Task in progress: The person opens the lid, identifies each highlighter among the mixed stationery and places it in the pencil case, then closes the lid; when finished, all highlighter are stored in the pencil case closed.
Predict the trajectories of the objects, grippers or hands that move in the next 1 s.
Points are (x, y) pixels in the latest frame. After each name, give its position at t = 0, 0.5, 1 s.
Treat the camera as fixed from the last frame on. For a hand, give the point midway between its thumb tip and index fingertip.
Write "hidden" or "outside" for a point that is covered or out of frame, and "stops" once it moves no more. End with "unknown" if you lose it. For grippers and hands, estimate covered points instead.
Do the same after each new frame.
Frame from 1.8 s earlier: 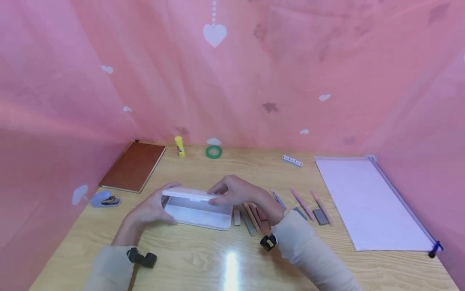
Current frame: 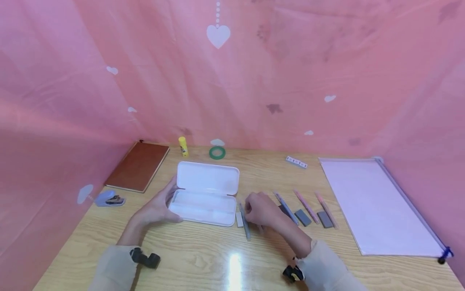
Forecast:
gray-green highlighter: (245, 221) (244, 211) (256, 191)
right hand: (256, 216) (255, 216) (262, 194)

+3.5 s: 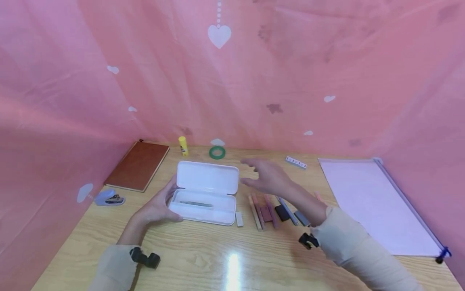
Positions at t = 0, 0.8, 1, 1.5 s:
yellow highlighter: (255, 213) (252, 210) (250, 203) (244, 182)
right hand: (247, 172) (261, 208) (259, 205) (249, 183)

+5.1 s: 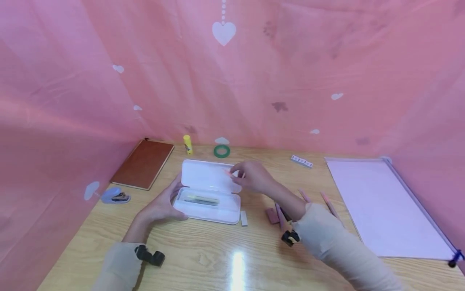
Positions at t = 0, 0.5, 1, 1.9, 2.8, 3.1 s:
orange highlighter: (234, 176) (202, 187) (194, 194) (204, 196) stops
purple highlighter: (280, 215) (280, 215) (280, 215) (280, 215) (274, 187) (257, 181)
right hand: (238, 177) (210, 188) (205, 197) (286, 187) (280, 182) (263, 175)

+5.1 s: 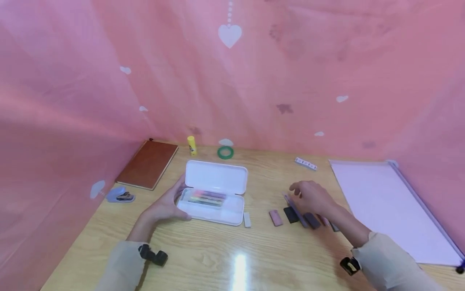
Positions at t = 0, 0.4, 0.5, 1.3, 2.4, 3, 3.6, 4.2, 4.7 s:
blue highlighter: (296, 211) (296, 210) (296, 208) (248, 188) (220, 203) stops
pink highlighter: (307, 204) (307, 204) (307, 204) (307, 204) (307, 204) (311, 206) (314, 207) (301, 189) (228, 187)
right hand: (298, 193) (295, 198) (295, 197) (249, 186) (224, 204) (275, 189) (314, 194) (302, 186) (232, 186)

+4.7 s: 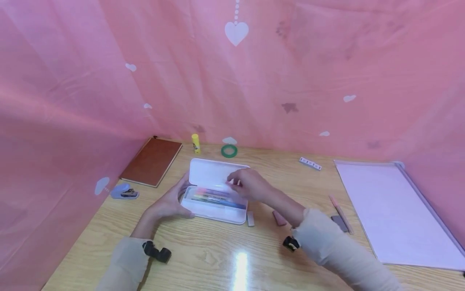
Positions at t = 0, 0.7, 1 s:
pink highlighter: (234, 187) (221, 194) (224, 197)
right hand: (236, 185) (224, 196) (232, 197)

